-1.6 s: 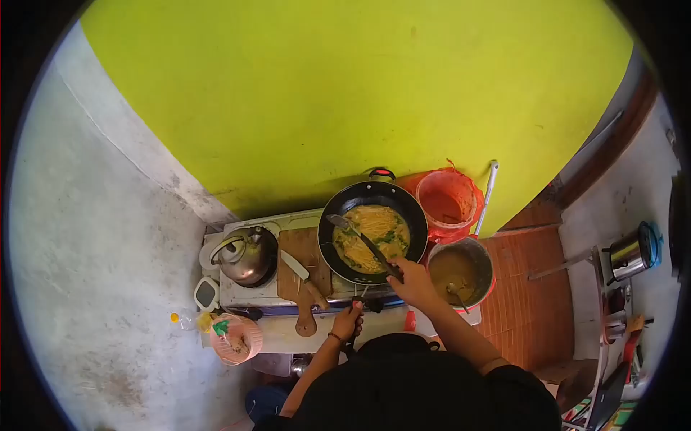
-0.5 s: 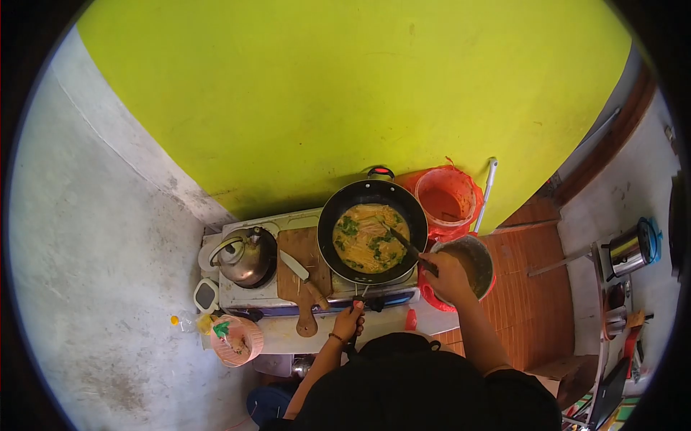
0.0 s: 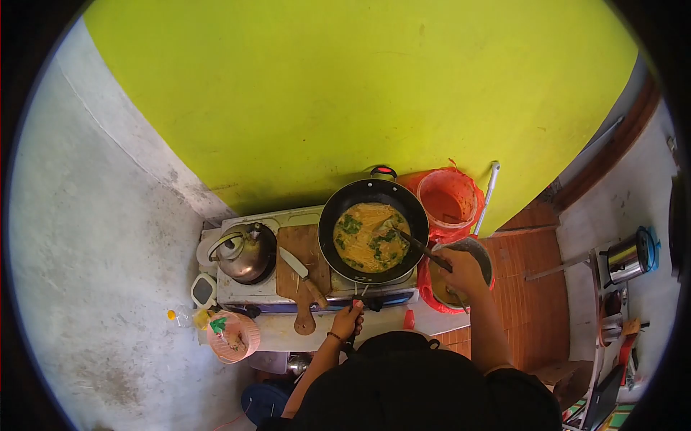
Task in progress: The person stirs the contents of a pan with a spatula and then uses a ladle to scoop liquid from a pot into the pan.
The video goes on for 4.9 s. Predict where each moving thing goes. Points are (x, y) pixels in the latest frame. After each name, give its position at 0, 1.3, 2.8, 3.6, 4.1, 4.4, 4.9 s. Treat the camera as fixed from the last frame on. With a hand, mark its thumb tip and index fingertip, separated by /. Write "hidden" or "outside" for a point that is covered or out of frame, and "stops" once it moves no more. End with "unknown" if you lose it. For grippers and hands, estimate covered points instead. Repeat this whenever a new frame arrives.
metal spatula with dark handle: (410, 239) (400, 234) (392, 228) (383, 265) (386, 268) (394, 276) (398, 273)
right hand: (442, 268)/(438, 256) (430, 265)/(426, 250) (415, 260)/(415, 243) (421, 292)/(411, 279) (424, 297)/(414, 283) (427, 299)/(418, 287) (432, 295)/(422, 283)

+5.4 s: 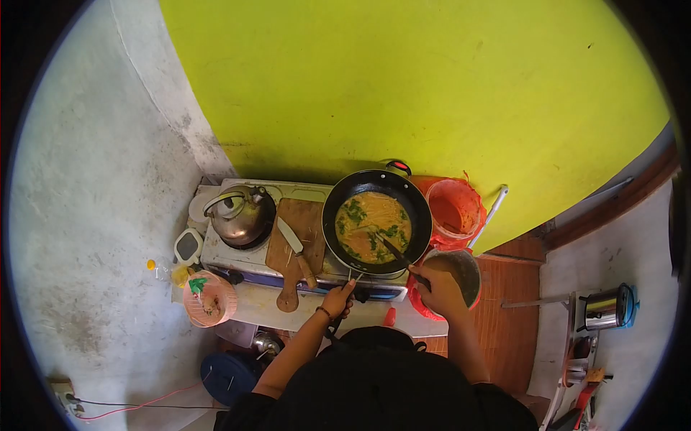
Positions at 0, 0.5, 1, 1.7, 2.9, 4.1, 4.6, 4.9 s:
metal spatula with dark handle: (392, 248) (397, 232) (388, 238) (392, 249) (392, 249) (387, 238) (409, 221) (412, 212)
right hand: (420, 285)/(414, 269) (416, 275)/(414, 256) (400, 281)/(401, 262) (361, 303)/(362, 304) (359, 303)/(360, 304) (396, 283)/(409, 273) (419, 263)/(422, 247) (423, 252)/(425, 238)

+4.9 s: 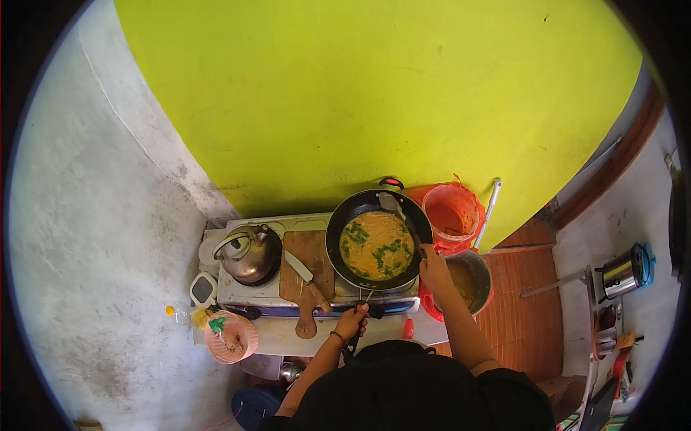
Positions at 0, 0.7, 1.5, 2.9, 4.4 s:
metal spatula with dark handle: (409, 224) (401, 228) (399, 225) (404, 240) (399, 260)
right hand: (426, 261)/(425, 247) (424, 258)/(421, 245) (421, 257)/(418, 244) (432, 273)/(428, 260) (428, 293)/(422, 277)

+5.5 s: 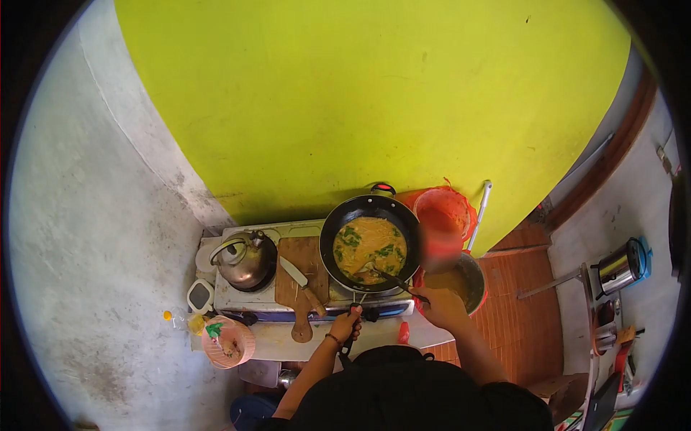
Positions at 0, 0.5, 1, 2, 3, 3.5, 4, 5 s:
metal spatula with dark handle: (390, 277) (400, 281) (406, 285) (389, 255) (393, 267) (392, 272) (391, 277) (406, 269)
right hand: (426, 303)/(416, 290) (436, 303)/(425, 294) (442, 306)/(434, 293) (422, 284)/(414, 269) (423, 295)/(416, 280) (424, 299)/(417, 288) (424, 302)/(416, 289) (437, 297)/(430, 283)

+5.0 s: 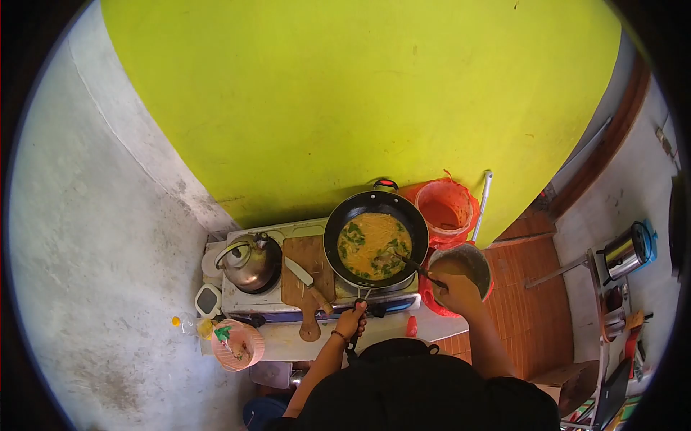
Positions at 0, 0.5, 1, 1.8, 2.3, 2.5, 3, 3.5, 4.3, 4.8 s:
metal spatula with dark handle: (409, 263) (412, 256) (381, 244) (378, 227) (374, 232) (377, 227) (376, 264) (388, 271) (380, 254) (377, 267)
right hand: (441, 290)/(434, 276) (441, 286)/(434, 270) (409, 273)/(404, 257) (407, 252)/(403, 236) (404, 257)/(400, 244) (402, 258)/(400, 242) (409, 290)/(400, 274) (427, 292)/(416, 279) (410, 278)/(405, 270) (408, 284)/(400, 277)

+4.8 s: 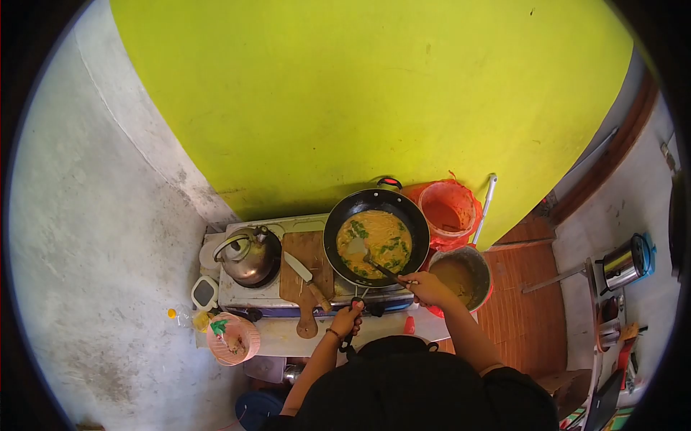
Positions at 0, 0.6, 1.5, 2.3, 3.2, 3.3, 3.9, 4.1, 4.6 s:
metal spatula with dark handle: (379, 267) (404, 253) (408, 251) (412, 258) (411, 245) (397, 247) (393, 249) (397, 245) (393, 224)
right hand: (410, 285)/(401, 278) (435, 281)/(430, 274) (441, 276)/(438, 267) (439, 277)/(434, 273) (436, 270)/(431, 261) (422, 267)/(415, 261) (419, 265)/(412, 262) (423, 262)/(416, 258) (415, 244)/(410, 235)

